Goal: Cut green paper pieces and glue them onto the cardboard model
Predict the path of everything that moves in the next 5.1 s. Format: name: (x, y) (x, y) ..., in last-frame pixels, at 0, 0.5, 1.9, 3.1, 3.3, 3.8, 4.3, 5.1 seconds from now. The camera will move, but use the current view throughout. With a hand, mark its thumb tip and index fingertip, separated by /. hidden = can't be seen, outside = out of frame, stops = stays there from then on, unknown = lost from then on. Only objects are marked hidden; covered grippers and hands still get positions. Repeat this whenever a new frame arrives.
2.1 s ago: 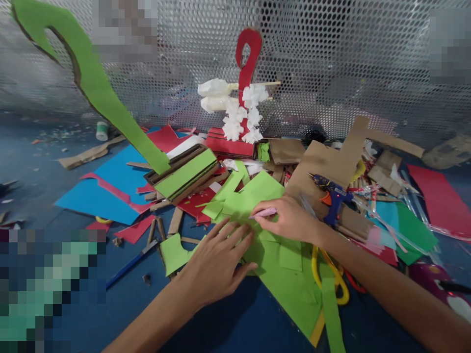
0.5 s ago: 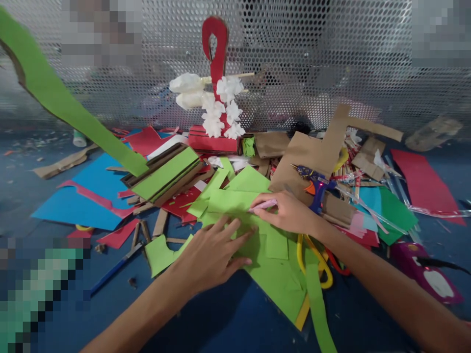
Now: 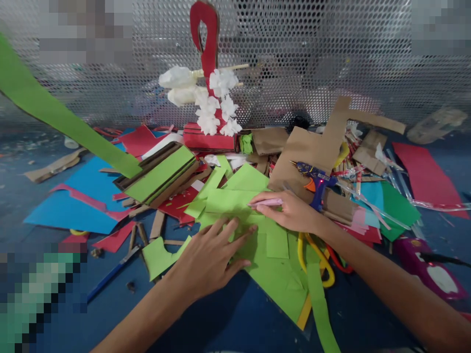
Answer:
pink pen: (267, 203) (267, 203) (266, 207) (273, 204) (276, 201) (277, 199) (278, 200) (288, 217)
left hand: (247, 257)/(254, 227) (248, 259)/(255, 227) (253, 257)/(249, 225) (255, 254)/(250, 225) stops
right hand: (257, 208)/(248, 208) (256, 208)/(248, 209) (258, 212)/(253, 217) (266, 209)/(263, 216) (267, 208)/(267, 216) (268, 208)/(270, 216) (269, 207)/(271, 215) (276, 221)/(274, 222)

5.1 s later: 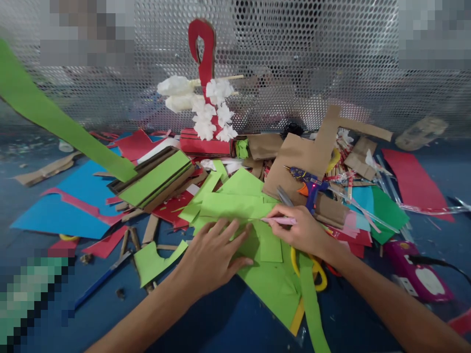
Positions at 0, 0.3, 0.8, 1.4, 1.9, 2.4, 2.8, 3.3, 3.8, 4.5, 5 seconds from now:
pink pen: (281, 221) (281, 221) (281, 221) (281, 225) (281, 228) (281, 230) (281, 222) (278, 221) (279, 217) (274, 228) (272, 225)
notched green paper sheet: (237, 210) (237, 210) (237, 210) (237, 210) (237, 210) (237, 210) (237, 210) (237, 210) (237, 210) (237, 210) (237, 200)
short green paper strip: (249, 237) (249, 237) (249, 237) (249, 237) (249, 237) (249, 237) (249, 237) (249, 237) (249, 237) (204, 250) (166, 297)
left hand: (249, 257)/(250, 226) (249, 257)/(250, 226) (250, 257)/(250, 226) (250, 256)/(250, 226) (249, 256)/(250, 226) (250, 257)/(250, 226) (251, 256)/(250, 225) (250, 256)/(250, 225) (248, 253)/(250, 224) (198, 243)/(200, 235) (231, 206)/(232, 180)
right hand: (270, 225)/(268, 226) (271, 223)/(269, 224) (270, 225)/(268, 227) (270, 230)/(268, 232) (271, 233)/(269, 235) (272, 234)/(269, 237) (270, 224)/(268, 225) (269, 223)/(266, 224) (269, 221)/(267, 223) (266, 228)/(258, 219) (263, 237)/(257, 207)

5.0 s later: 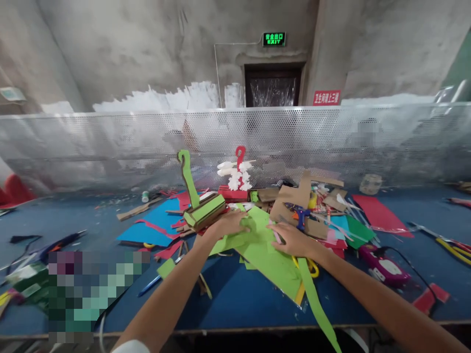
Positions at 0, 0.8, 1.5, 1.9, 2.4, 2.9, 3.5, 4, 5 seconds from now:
pink pen: (277, 235) (256, 238) (237, 241) (237, 241) (260, 231) stops
notched green paper sheet: (252, 228) (239, 191) (242, 196) (267, 190) (271, 194) (256, 201) (250, 199) (246, 196) (231, 189)
yellow-handled scissors: (303, 262) (303, 262) (303, 262) (303, 262) (303, 262) (303, 262) (300, 245) (299, 236) (277, 229)
left hand: (248, 230)/(248, 215) (230, 195)/(233, 192) (238, 201)/(237, 201) (244, 229)/(242, 223) (251, 220)/(251, 218) (255, 213)/(254, 210) (248, 209)/(248, 204) (245, 207)/(243, 199) (241, 201)/(237, 197)
right hand: (272, 243)/(266, 226) (271, 237)/(267, 232) (243, 212)/(245, 214) (269, 211)/(270, 209) (270, 214)/(274, 211) (265, 221)/(266, 220) (300, 251)/(303, 241) (298, 234)/(300, 225) (274, 234)/(279, 234)

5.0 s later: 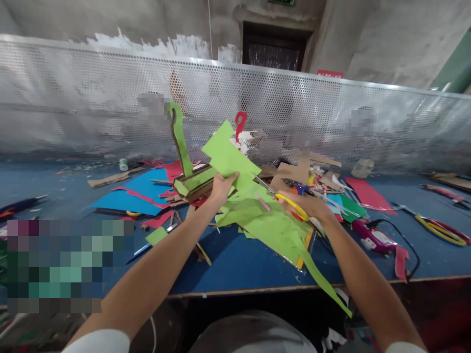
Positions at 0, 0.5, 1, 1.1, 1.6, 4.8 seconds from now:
left hand: (240, 172)/(236, 169) (248, 176)/(242, 167) (247, 173)/(241, 173) (247, 175)/(241, 175) (250, 179)/(245, 174) (244, 172)/(240, 167)
right hand: (277, 205)/(281, 206) (268, 199)/(270, 203) (268, 199)/(272, 206) (268, 200)/(270, 207) (272, 202)/(274, 208) unknown

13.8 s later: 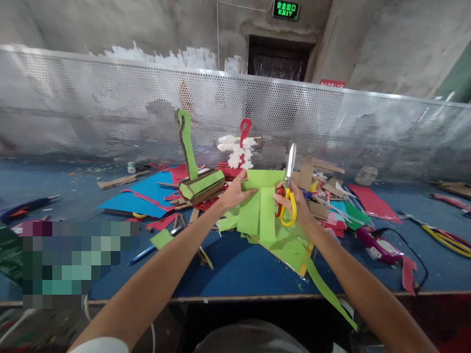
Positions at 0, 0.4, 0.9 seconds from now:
left hand: (260, 191)/(257, 176) (257, 182)/(248, 177) (268, 193)/(260, 193)

